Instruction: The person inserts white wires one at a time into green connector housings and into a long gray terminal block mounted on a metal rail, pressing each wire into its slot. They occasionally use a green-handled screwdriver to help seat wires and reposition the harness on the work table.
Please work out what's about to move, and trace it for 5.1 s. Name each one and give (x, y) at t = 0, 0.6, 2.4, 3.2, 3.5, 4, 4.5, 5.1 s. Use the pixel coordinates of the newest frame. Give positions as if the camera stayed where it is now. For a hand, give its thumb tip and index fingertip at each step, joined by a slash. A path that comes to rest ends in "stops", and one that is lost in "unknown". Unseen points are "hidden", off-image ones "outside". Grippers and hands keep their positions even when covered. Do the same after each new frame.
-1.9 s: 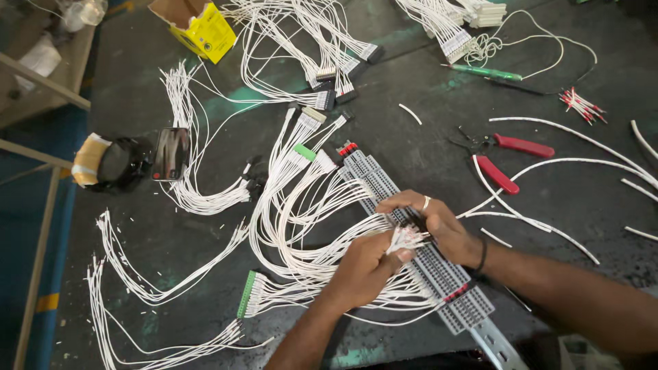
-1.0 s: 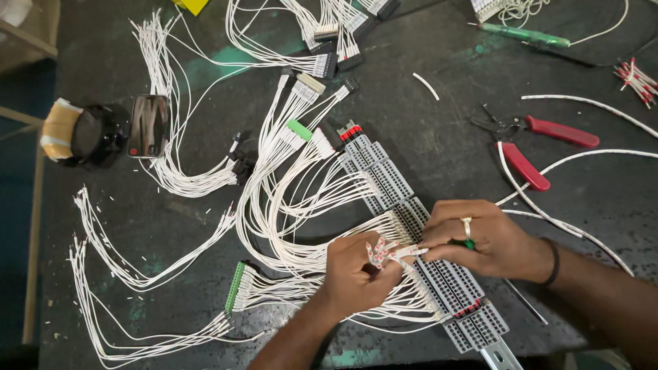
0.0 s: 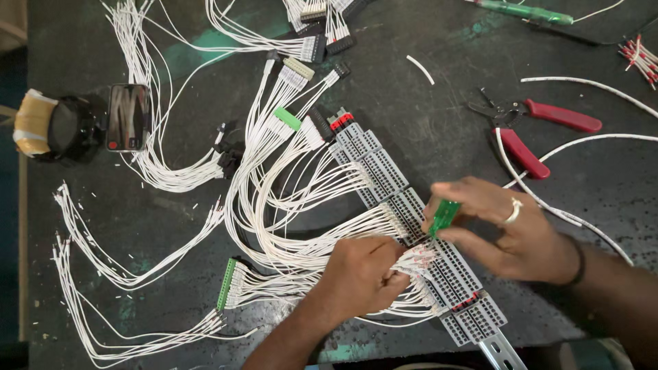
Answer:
green-handled screwdriver: (444, 217) (431, 234) hidden (437, 221) (443, 203) (437, 271) (432, 273) (457, 281)
bundle of white wires with ferrule tips: (411, 261) (418, 260) hidden (391, 257) (419, 312) (421, 313) (422, 320) (432, 303)
left hand: (401, 276)/(399, 260) (413, 274)/(405, 257) (423, 216)/(417, 201) (396, 260)/(402, 251) (414, 320)/(419, 299) (416, 327)/(416, 301) (420, 323)/(423, 300) (423, 309)/(431, 286)
right hand: (447, 238)/(437, 187) (442, 250)/(428, 219) (378, 215)/(371, 201) (423, 251)/(430, 243) (451, 253)/(429, 234) (437, 287)/(417, 252) (445, 322)/(426, 303) (456, 303)/(450, 297)

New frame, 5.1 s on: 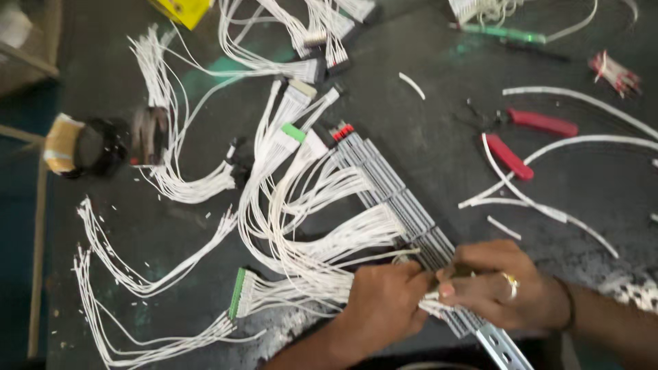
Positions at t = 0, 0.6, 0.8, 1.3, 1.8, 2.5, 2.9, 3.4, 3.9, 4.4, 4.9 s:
green-handled screwdriver: (452, 275) (421, 217) (430, 254) (410, 223) (454, 201) (431, 251) (435, 257) (439, 263) (512, 168) (411, 232) (412, 233)
bundle of white wires with ferrule tips: (432, 301) (395, 270) (398, 276) (384, 268) (407, 295) (413, 298) (417, 297) (415, 287) (394, 265) (392, 272) (386, 278)
left hand: (424, 307)/(430, 285) (389, 282)/(397, 266) (399, 286)/(406, 268) (386, 268)/(393, 250) (406, 299)/(407, 278) (413, 299)/(407, 279) (414, 302)/(410, 281) (409, 293)/(418, 264) (392, 274)/(399, 254) (397, 279)/(399, 266) (389, 279)/(396, 258)
right hand: (453, 298)/(446, 290) (442, 240)/(429, 238) (467, 301)/(457, 277) (420, 259)/(416, 246) (447, 240)/(431, 222) (436, 266)/(433, 231) (435, 261)/(425, 236) (446, 277)/(438, 270) (485, 189)/(488, 170) (429, 276)/(423, 256) (428, 270)/(418, 256)

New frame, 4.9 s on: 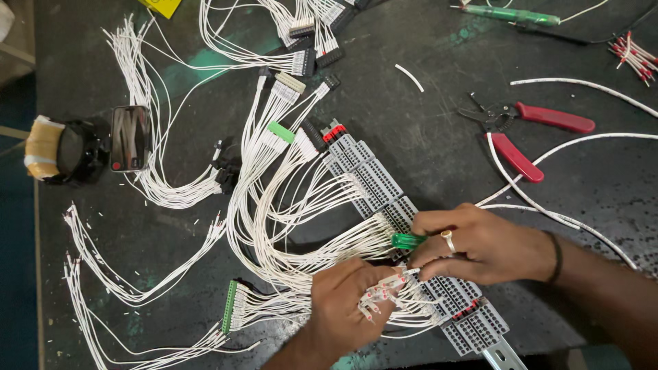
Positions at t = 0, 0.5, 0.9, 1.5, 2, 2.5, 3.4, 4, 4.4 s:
green-handled screwdriver: (410, 242) (424, 241) (435, 270) (451, 314) (406, 236) (412, 243) (426, 255) hidden hidden
bundle of white wires with ferrule tips: (382, 292) (419, 355) (426, 347) (426, 331) (386, 284) (401, 276) (420, 319) (418, 311) (407, 299)
left hand: (386, 292)/(393, 271) (419, 345)/(420, 319) (423, 324)/(423, 310) (424, 330)/(424, 310) (391, 292)/(385, 285) (404, 289)/(400, 270) (406, 320)/(414, 295) (411, 317)/(409, 288) (413, 304)/(413, 282)
right hand: (428, 283)/(417, 267) (444, 277)/(418, 266) (440, 311)/(410, 296) (449, 343)/(430, 344) (435, 269)/(426, 263) (427, 298)/(420, 272) (430, 275)/(415, 233) (422, 296)/(412, 277) (437, 291)/(430, 287)

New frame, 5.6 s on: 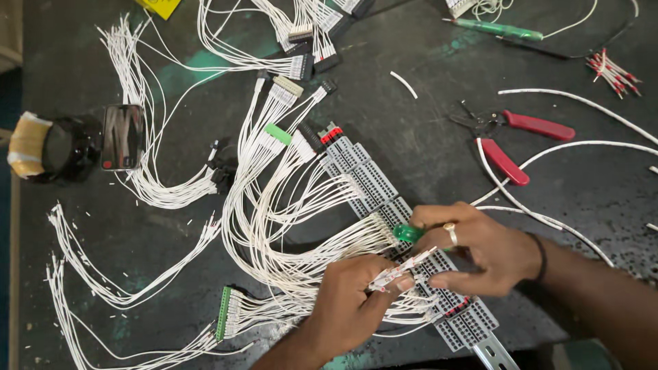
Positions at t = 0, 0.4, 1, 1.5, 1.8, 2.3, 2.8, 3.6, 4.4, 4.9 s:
green-handled screwdriver: (410, 234) (420, 226) (415, 227) (415, 232) (421, 254) (414, 278) (435, 301) (407, 240) (414, 224) (419, 224)
bundle of white wires with ferrule tips: (394, 275) (390, 269) (380, 278) (400, 309) (408, 316) (401, 319) (403, 311) (394, 279) (384, 287) (387, 279)
left hand: (406, 284)/(396, 283) (405, 277)/(397, 267) (388, 265)/(385, 258) (404, 306)/(399, 287) (403, 325)/(401, 298) (406, 313)/(401, 293) (408, 309)/(408, 286) (402, 289)/(390, 291) (397, 286)/(390, 269) (393, 286)/(391, 265)
right hand: (440, 284)/(426, 261) (428, 259)/(424, 253) (413, 261)/(405, 253) (427, 272)/(406, 256) (423, 275)/(408, 235) (429, 310)/(398, 304) (436, 314)/(424, 294) (419, 276)/(410, 267) (424, 262)/(403, 241) (418, 242)/(416, 201)

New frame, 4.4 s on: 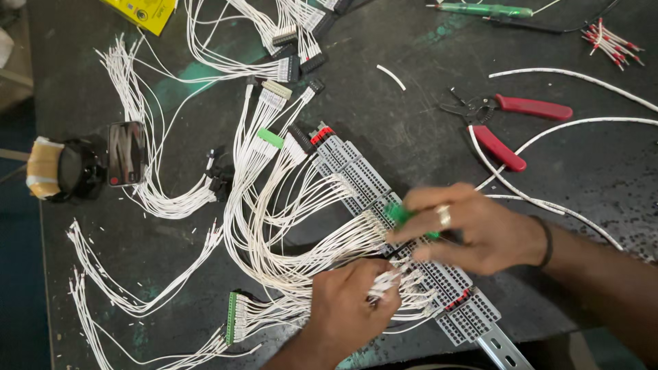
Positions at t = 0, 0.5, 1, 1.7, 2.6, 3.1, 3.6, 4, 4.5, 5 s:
green-handled screwdriver: (406, 219) (411, 219) (400, 298) (413, 186) (399, 233) (405, 222) (405, 210) (410, 265) (425, 269) (437, 272)
bundle of white wires with ferrule tips: (383, 284) (385, 276) (389, 288) (370, 286) (389, 261) (380, 270) (404, 313) (411, 319) (410, 316) (418, 304)
left hand: (396, 282)/(388, 266) (392, 282)/(389, 261) (391, 283)/(394, 262) (375, 291)/(379, 265) (394, 273)/(385, 244) (382, 273)/(383, 257) (405, 306)/(406, 294) (404, 318)/(407, 297) (411, 319)/(405, 297) (415, 311)/(411, 291)
right hand: (419, 257)/(395, 238) (413, 237)/(404, 196) (403, 280)/(401, 257) (436, 213)/(422, 209) (406, 276)/(400, 258) (416, 260)/(411, 250) (423, 259)/(401, 242) (414, 282)/(386, 251) (415, 307)/(394, 287) (421, 289)/(419, 288)

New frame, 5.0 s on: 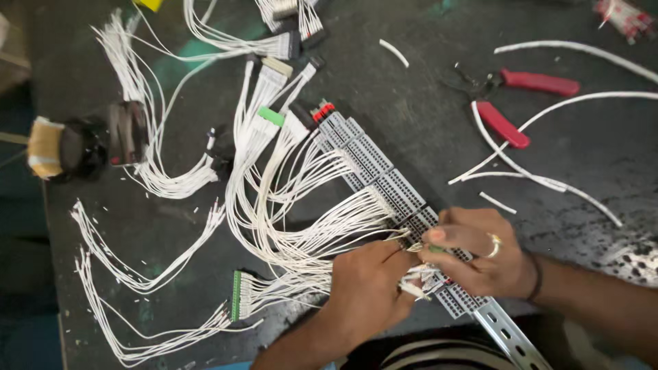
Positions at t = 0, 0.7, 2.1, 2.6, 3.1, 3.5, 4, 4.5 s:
green-handled screwdriver: (436, 249) (417, 190) (414, 202) (411, 208) (413, 216) (411, 221) (408, 228) hidden
bundle of white wires with ferrule tips: (416, 281) (389, 240) (380, 246) (396, 263) (398, 258) (398, 264) (395, 255) (401, 259)
left hand: (413, 287)/(410, 267) (397, 249)/(391, 240) (388, 246)/(384, 230) (401, 261)/(396, 249) (403, 267)/(395, 250) (407, 269)/(393, 251) (404, 257)/(391, 245) (404, 263)/(393, 241)
right hand: (420, 265)/(418, 264) (424, 211)/(412, 213) (418, 235)/(414, 228) (420, 232)/(410, 226) (416, 229)/(398, 193) (412, 249)/(386, 235) (413, 238)/(395, 213) (411, 244)/(395, 232)

